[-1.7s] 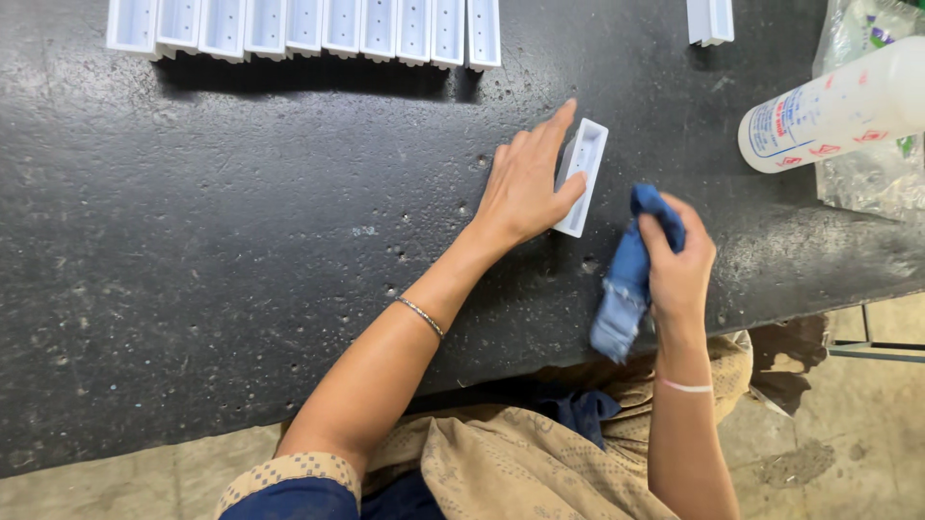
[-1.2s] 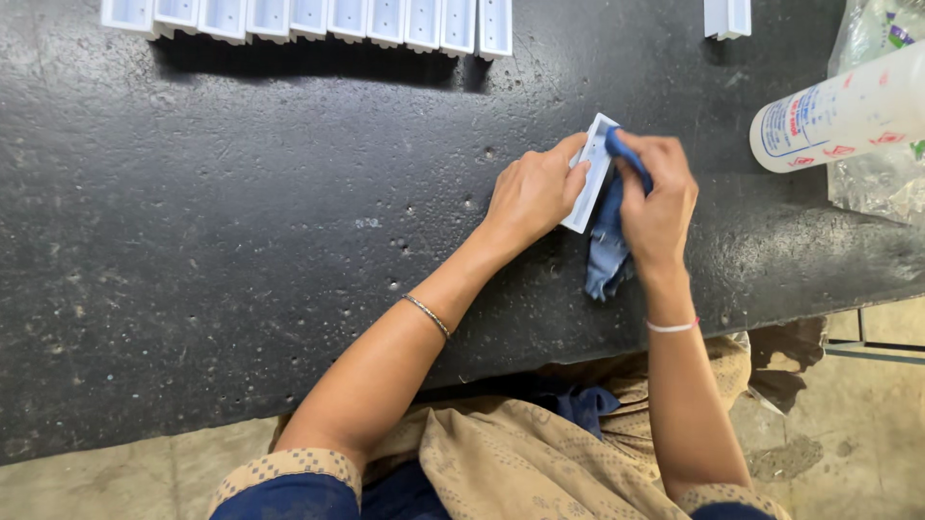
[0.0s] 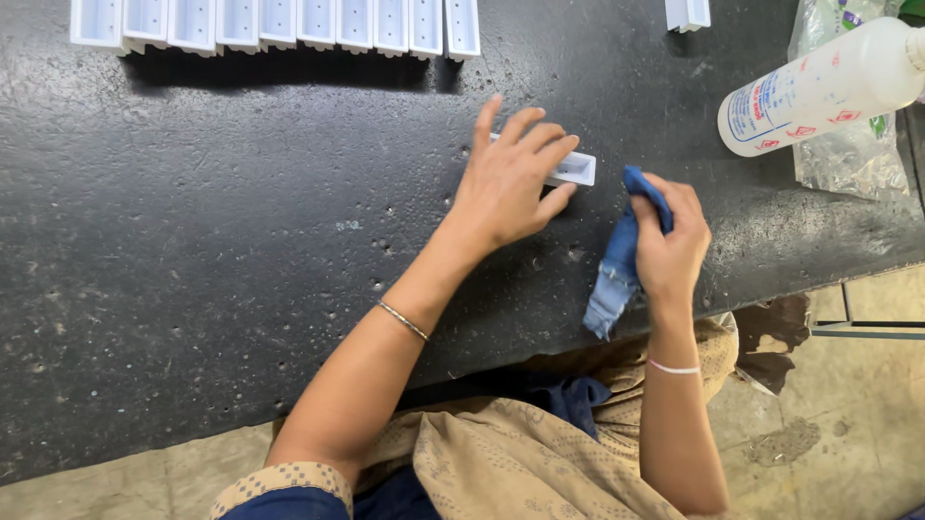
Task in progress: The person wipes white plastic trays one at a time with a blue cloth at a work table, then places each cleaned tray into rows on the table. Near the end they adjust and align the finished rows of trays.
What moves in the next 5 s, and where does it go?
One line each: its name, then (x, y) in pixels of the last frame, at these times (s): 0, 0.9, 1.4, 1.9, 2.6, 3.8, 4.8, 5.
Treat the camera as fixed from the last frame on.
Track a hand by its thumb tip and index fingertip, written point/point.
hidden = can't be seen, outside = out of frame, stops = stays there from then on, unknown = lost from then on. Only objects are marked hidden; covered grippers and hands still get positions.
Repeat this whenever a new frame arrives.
blue denim cloth: (620, 253) (595, 253) (597, 246) (636, 281) (622, 274) (613, 259) (627, 271) (619, 268)
white plastic tray: (542, 160) (542, 157) (541, 157) (538, 159) (545, 179) outside (576, 147) (578, 176)
left hand: (565, 187)/(568, 138) (567, 179)/(567, 144) (566, 178)/(567, 144) (561, 179)/(562, 145) (564, 200)/(562, 134) (650, 82)/(688, 0) (557, 196)/(548, 181) (546, 221)/(550, 191)
right hand: (637, 195)/(641, 174) (607, 198)/(597, 168) (607, 192)/(597, 163) (640, 223)/(643, 206) (647, 221)/(648, 202) (631, 220)/(633, 203) (652, 218)/(655, 204) (638, 213)/(646, 195)

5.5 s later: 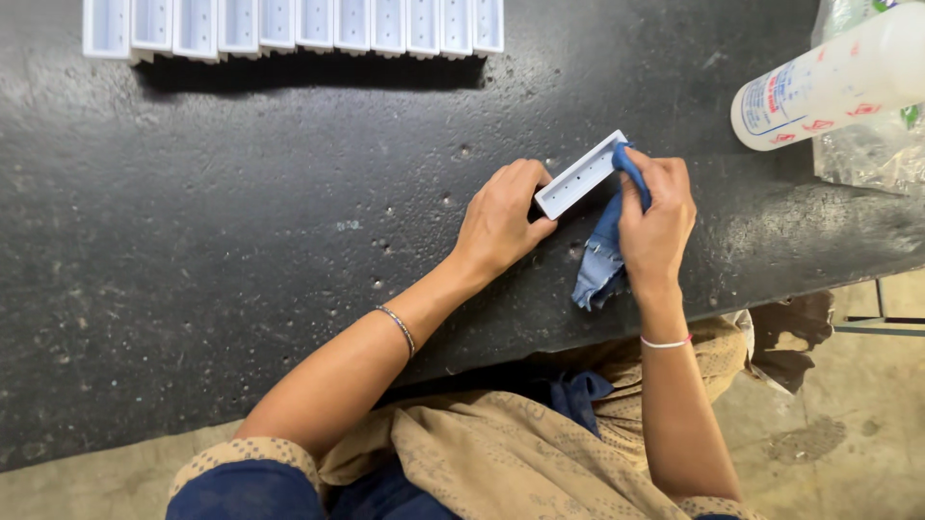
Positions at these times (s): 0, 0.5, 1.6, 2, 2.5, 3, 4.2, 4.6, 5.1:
blue denim cloth: (606, 237) (598, 235) (604, 295) (615, 277) (588, 266) (588, 271) (583, 272) (576, 325) (595, 326)
white plastic tray: (582, 175) (584, 172) (576, 180) (540, 164) (538, 164) (541, 163) (541, 162) (542, 165) (529, 180)
left hand: (550, 221)/(540, 187) (553, 218)/(538, 187) (532, 195)/(532, 169) (538, 203)/(564, 138) (559, 229)/(576, 158) (554, 227)/(577, 157) (555, 227)/(575, 157) (553, 213)/(575, 159) (572, 220)/(554, 207)
right hand: (626, 174)/(627, 148) (626, 165)/(626, 141) (607, 231)/(604, 203) (627, 216)/(636, 193) (604, 210)/(598, 178) (604, 212)/(594, 184) (602, 210)/(596, 183) (563, 268)/(552, 243) (589, 267)/(588, 242)

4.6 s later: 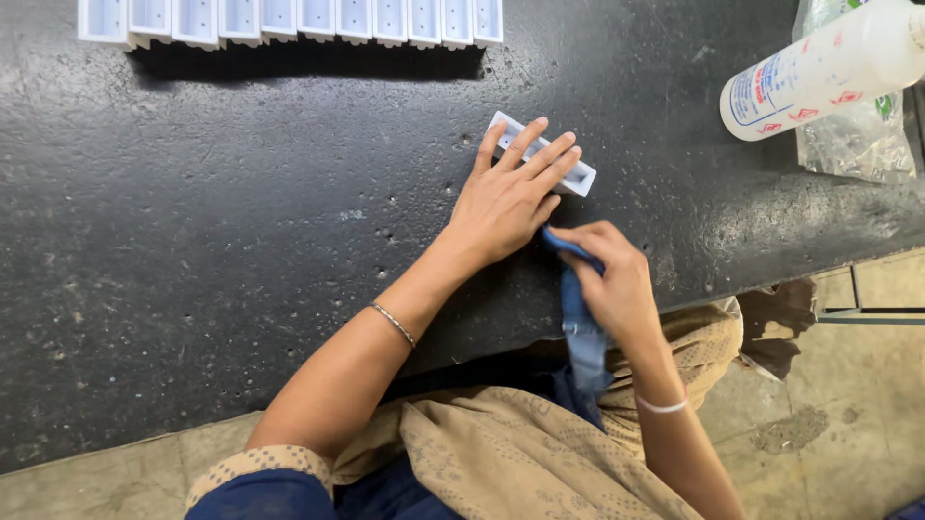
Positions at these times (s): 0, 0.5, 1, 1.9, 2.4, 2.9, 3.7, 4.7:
blue denim cloth: (580, 311) (597, 311) (565, 294) (552, 298) (546, 252) (580, 346) (590, 263) (594, 274)
white plastic tray: (542, 155) (532, 168) (526, 178) (531, 176) (531, 176) (531, 173) (524, 170) (520, 169)
left hand: (553, 202)/(575, 148) (575, 206)/(556, 195) (523, 141)/(505, 118) (527, 147)/(517, 111) (528, 144)/(519, 109) (529, 138)/(517, 102) (553, 188)/(546, 139) (546, 181)/(547, 149)
right hand: (565, 256)/(554, 230) (590, 254)/(589, 230) (566, 250)/(548, 218) (557, 241)/(537, 210) (557, 188)/(543, 156) (551, 297)/(530, 270) (604, 203)/(601, 171) (592, 214)/(578, 187)

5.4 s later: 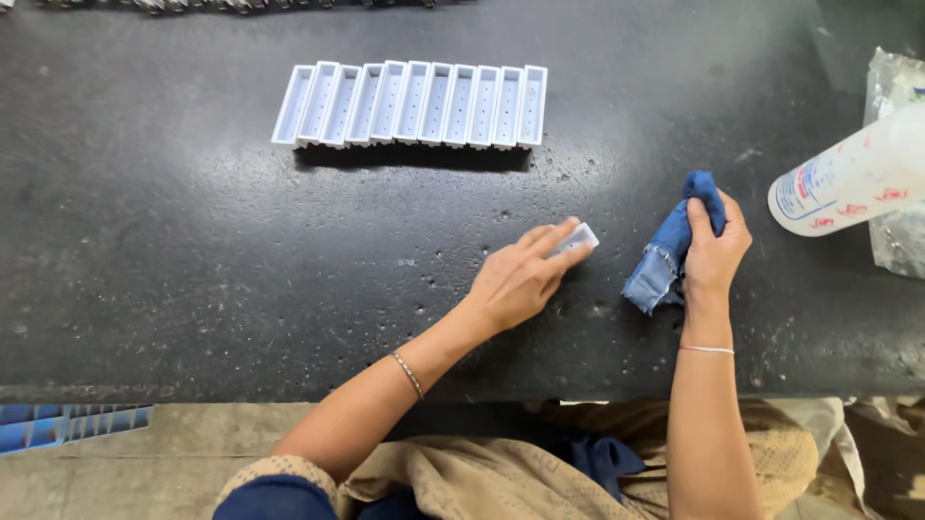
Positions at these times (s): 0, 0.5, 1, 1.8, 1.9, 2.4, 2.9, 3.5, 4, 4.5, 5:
blue denim cloth: (666, 246) (666, 243) (672, 242) (733, 249) (758, 247) stops
white plastic tray: (561, 251) (561, 109) (556, 103) (558, 103) (558, 103) (558, 103) (555, 100) (588, 26) outside outside outside
four white plastic trays: (507, 107) (507, 107) (507, 107) (507, 107) (507, 107) (507, 107) (510, 97) (551, 26) outside outside outside
left hand: (555, 270)/(586, 238) (590, 116)/(586, 67) (574, 132)/(570, 74) (377, 120)/(366, 101) (384, 121)/(375, 102) (393, 120)/(390, 107) (394, 119)/(393, 110) (402, 124)/(401, 111) (402, 121)/(398, 106) (355, 114)/(351, 103) (352, 114)/(348, 104)
right hand: (693, 199)/(702, 186) (690, 199)/(698, 187) (698, 199)/(707, 186) (707, 166)/(744, 131) (636, 154)/(664, 121) (474, 155)/(499, 106) (483, 155)/(491, 113) (528, 79)/(533, 45) outside (419, 123)/(418, 96) (408, 163)/(400, 122)

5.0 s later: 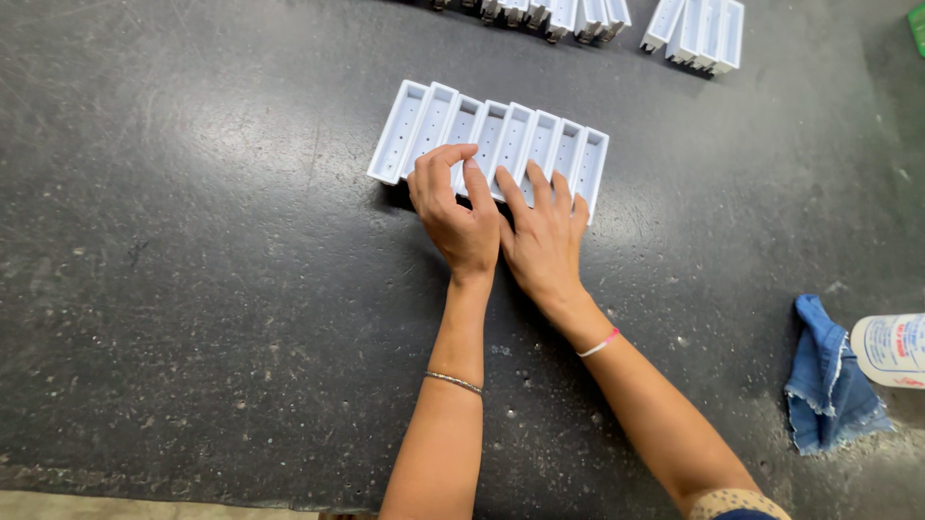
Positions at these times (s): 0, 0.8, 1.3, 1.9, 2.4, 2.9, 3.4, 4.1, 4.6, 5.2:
four white plastic trays: (549, 162) (569, 162) (573, 184) (585, 192) (611, 200) stops
white plastic tray: (486, 149) (488, 151) (499, 167) stops
left hand: (471, 164)/(470, 152) (477, 164)/(480, 156) (558, 192)/(547, 163) (551, 207)/(547, 168) (564, 213)/(560, 171) (598, 234)/(588, 210) (582, 228)/(589, 208) (586, 228)/(588, 215) (577, 213)/(577, 172) (564, 196)/(549, 162)
right hand: (498, 219)/(503, 173) (522, 211)/(532, 172) (550, 243)/(549, 206) (616, 219)/(623, 196) (644, 228)/(650, 211) (639, 225)/(646, 207) (623, 233)/(633, 211) (622, 256)/(628, 248) (579, 268)/(607, 217) (554, 258)/(565, 209)

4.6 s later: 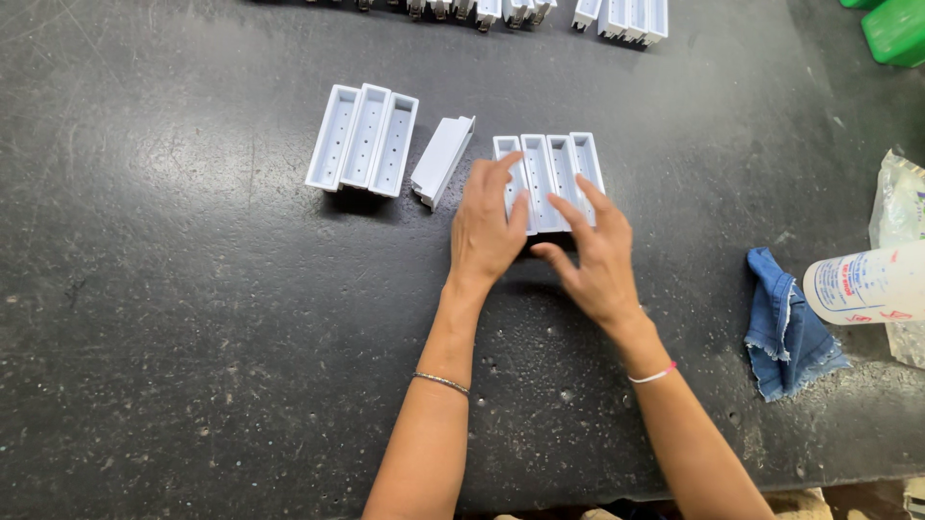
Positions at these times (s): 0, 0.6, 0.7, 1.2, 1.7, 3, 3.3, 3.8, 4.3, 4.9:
four white plastic trays: (623, 19) (623, 19) (623, 19) (623, 19) (623, 19) outside outside outside outside outside
four white plastic trays: (549, 182) (553, 180) (553, 179) (634, 154) (686, 100) outside stops
left hand: (525, 196)/(520, 155) (511, 181)/(492, 149) (508, 181)/(490, 148) (510, 183)/(491, 154) (516, 196)/(498, 164) (531, 214)/(519, 186) stops
right hand: (536, 249)/(554, 196) (513, 243)/(515, 193) (518, 238)/(514, 191) (584, 201)/(597, 161) (630, 136)/(649, 104) (564, 27)/outside (585, 24)/outside (580, 19)/outside (584, 28)/(598, 1) (582, 9)/outside

